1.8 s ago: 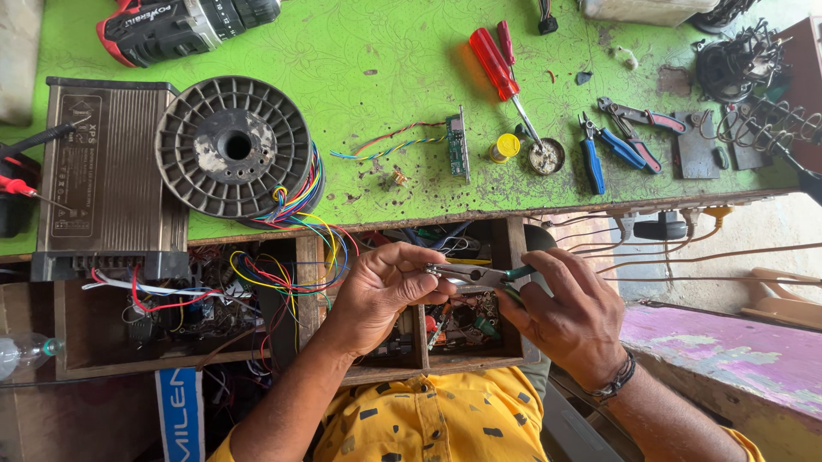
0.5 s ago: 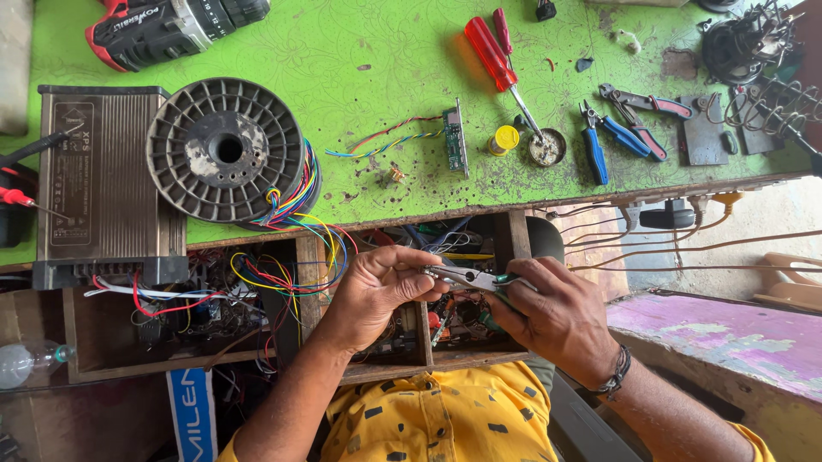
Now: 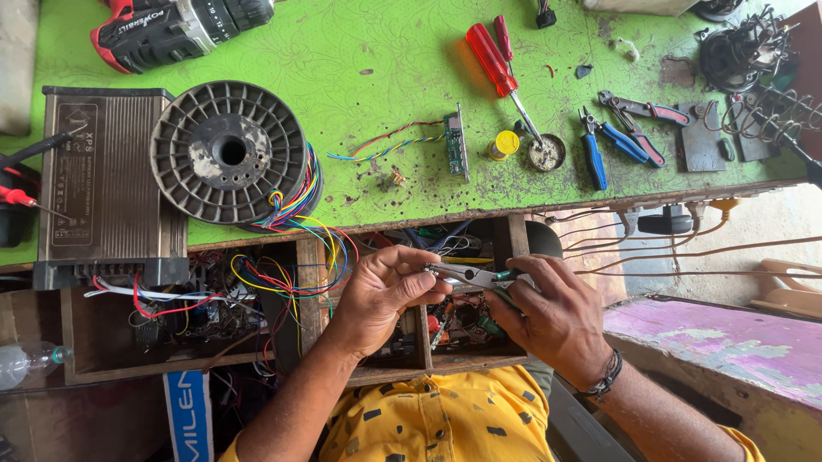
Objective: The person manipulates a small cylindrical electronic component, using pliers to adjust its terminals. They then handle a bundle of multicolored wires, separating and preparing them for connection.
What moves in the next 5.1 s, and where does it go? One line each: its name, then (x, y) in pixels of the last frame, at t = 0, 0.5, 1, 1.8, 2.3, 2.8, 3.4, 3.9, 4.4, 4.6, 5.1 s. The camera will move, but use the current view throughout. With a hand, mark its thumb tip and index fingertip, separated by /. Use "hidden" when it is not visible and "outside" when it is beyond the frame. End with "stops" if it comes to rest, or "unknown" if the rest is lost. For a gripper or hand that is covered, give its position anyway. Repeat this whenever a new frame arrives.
green-handled needle-nose pliers: (482, 277) (485, 281) (484, 286) (493, 287) (490, 288) (489, 275) (481, 211) stops
small metal potentiometer: (430, 269) (430, 274) (433, 277) (432, 274) (431, 281) (431, 266) (428, 199) stops
left hand: (427, 280)/(434, 262) (430, 282)/(437, 266) (432, 288)/(440, 268) (429, 286)/(434, 267) (433, 297)/(435, 275) (433, 277)/(435, 260) (428, 206)/(432, 192) stops
right hand: (488, 301)/(512, 297) (491, 304)/(515, 299) (487, 306)/(510, 300) (499, 303)/(529, 303) (497, 303)/(526, 299) (494, 287)/(523, 287) (488, 225)/(514, 225) stops

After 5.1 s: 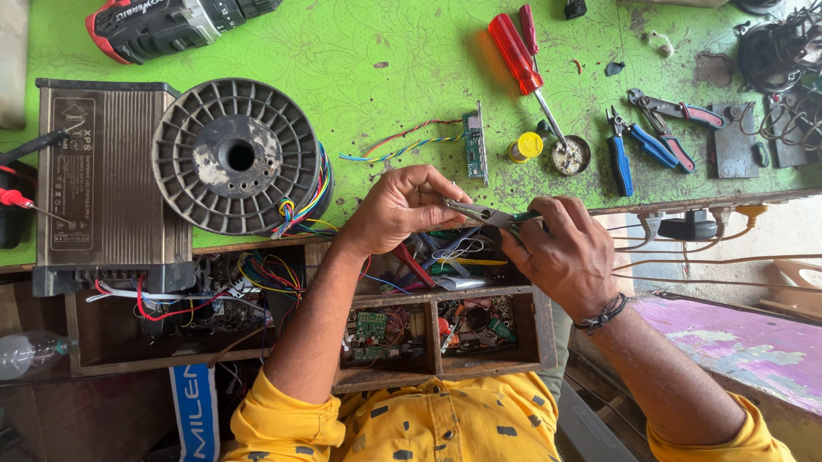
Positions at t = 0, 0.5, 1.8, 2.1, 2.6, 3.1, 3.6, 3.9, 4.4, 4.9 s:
green-handled needle-nose pliers: (498, 218) (498, 219) (497, 221) (496, 221) (506, 220) (503, 207) (492, 209) (493, 212) (539, 186) (476, 146)
small metal potentiometer: (448, 203) (447, 203) (448, 206) (448, 204) (449, 196) (447, 186) (445, 192) (445, 193) (441, 175) (437, 180)
left hand: (448, 210)/(454, 198) (448, 211)/(456, 199) (450, 214)/(459, 200) (450, 213)/(459, 201) (448, 203)/(452, 191) (447, 199)/(451, 182) (446, 202)/(454, 188) (447, 205)/(455, 189) (443, 193)/(448, 167) (445, 198)/(438, 178)
right hand: (504, 236)/(529, 238) (504, 236)/(528, 236) (503, 235)/(528, 232) (503, 236)/(527, 236) (510, 234)/(535, 235) (507, 225)/(529, 227) (495, 229)/(520, 231) (495, 231)/(520, 231) (520, 205)/(523, 204) (454, 185)/(450, 178)

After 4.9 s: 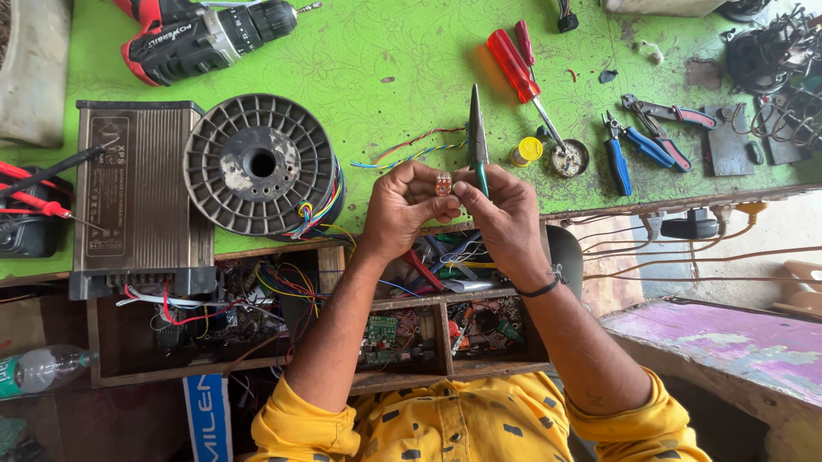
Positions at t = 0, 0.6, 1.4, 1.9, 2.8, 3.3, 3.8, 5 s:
green-handled needle-nose pliers: (479, 151) (501, 157) (492, 205) (494, 207) (489, 210) (495, 211) (485, 155) (483, 161)
small metal potentiometer: (443, 185) (435, 169) (452, 184) (450, 186) (449, 188) (455, 186) (446, 186) (451, 191)
left hand: (451, 201)/(444, 183) (440, 187)/(447, 160) (449, 200)/(454, 165) (447, 199)/(452, 166) (447, 204)/(451, 172) (449, 204)/(447, 171) (454, 199)/(439, 179) (457, 201)/(443, 163)
right hand: (460, 189)/(455, 182) (496, 185)/(479, 189) (491, 237)/(508, 235) (493, 236)/(513, 237) (487, 234)/(504, 238) (496, 239)/(512, 242) (464, 192)/(458, 186) (461, 198)/(457, 193)

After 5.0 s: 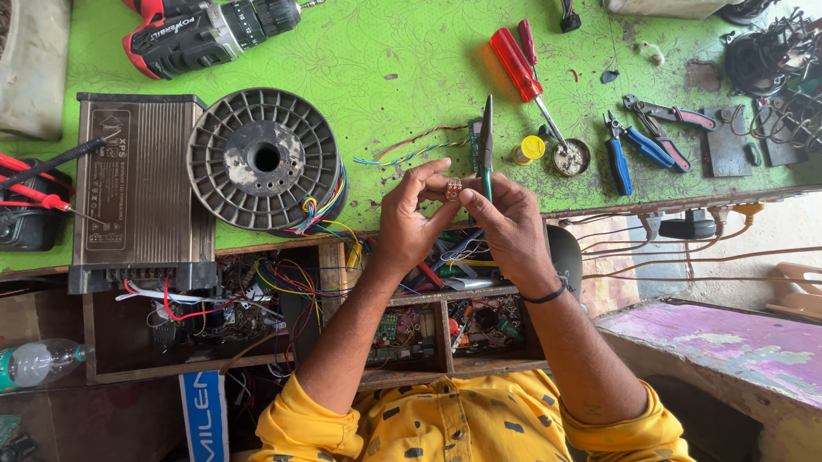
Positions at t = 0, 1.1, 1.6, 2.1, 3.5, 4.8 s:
green-handled needle-nose pliers: (485, 159) (507, 171) (507, 173) (491, 195) (478, 204) (495, 198)
small metal potentiometer: (453, 189) (452, 187) (452, 189) (420, 161) (432, 181) (430, 179)
left hand: (460, 199)/(446, 160) (466, 201)/(458, 169) (465, 202)/(453, 169) (419, 174)/(422, 153) (431, 197)/(429, 172) (436, 199)/(426, 178)
right hand: (464, 196)/(459, 191) (503, 195)/(484, 196) (504, 199)/(485, 197) (492, 221)/(498, 232) (479, 229)/(498, 230) (489, 224)/(498, 227)

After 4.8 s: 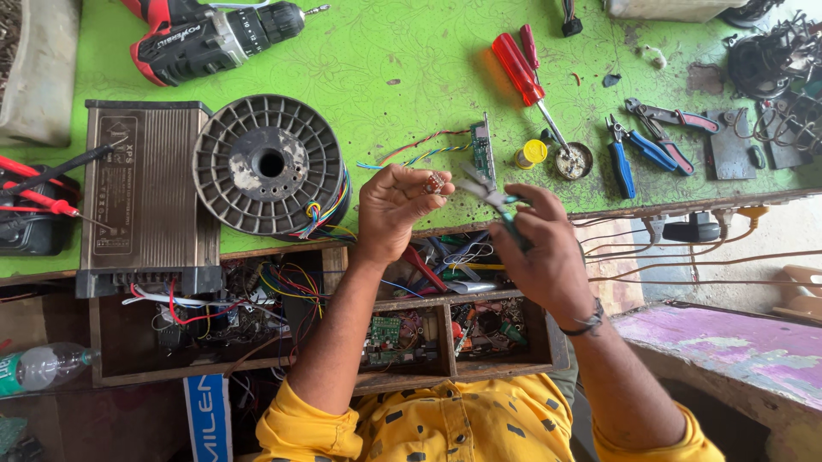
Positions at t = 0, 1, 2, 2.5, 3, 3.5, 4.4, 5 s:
green-handled needle-nose pliers: (497, 201) (493, 167) (492, 152) (489, 154) (490, 155) (490, 154) (476, 179) (571, 104)
small metal potentiometer: (433, 184) (450, 190) (456, 164) (450, 168) (450, 169) (435, 161) (448, 182) (450, 180)
left hand: (439, 203)/(429, 182) (449, 203)/(436, 194) (433, 175)/(430, 152) (438, 181)/(441, 167) (439, 179)/(441, 165) (431, 173)/(435, 151) (443, 189)/(448, 167) (442, 185)/(438, 170)
right hand: (492, 228)/(501, 230) (466, 195)/(458, 177) (460, 177)/(456, 161) (455, 182)/(456, 162) (456, 181)/(457, 163) (454, 179)/(457, 164) (463, 185)/(457, 185) (567, 94)/(582, 123)

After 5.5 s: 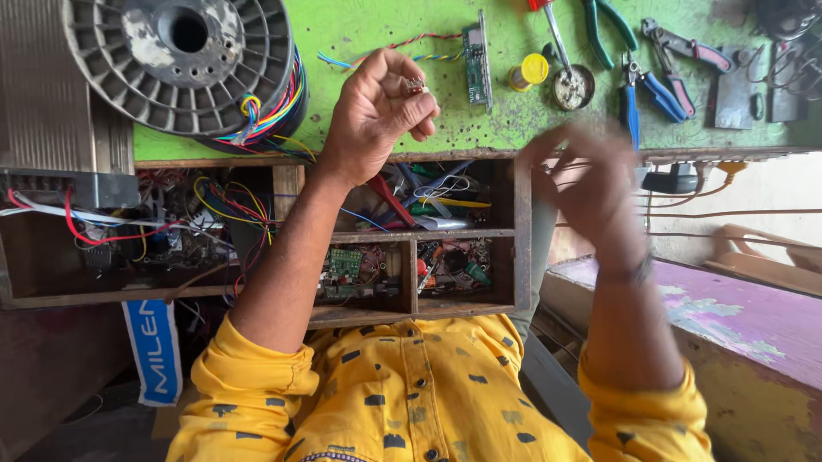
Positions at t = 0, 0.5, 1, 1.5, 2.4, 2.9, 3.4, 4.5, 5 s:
small metal potentiometer: (415, 87) (416, 89) (415, 90) (408, 83) (386, 100) (374, 108) stops
left hand: (428, 100)/(423, 84) (432, 104)/(438, 88) (432, 105)/(438, 88) (416, 93)/(424, 78) (382, 71)/(397, 59) (420, 110)/(408, 91) (423, 111)/(413, 76) (422, 113)/(421, 69) (422, 115)/(423, 67)
right hand: (542, 155)/(536, 159) (477, 267)/(468, 250) (444, 275)/(440, 261) (484, 244)/(487, 237) (415, 97)/(422, 77) (429, 107)/(436, 76) (432, 106)/(433, 92) (436, 107)/(438, 97) (434, 106)/(439, 96)

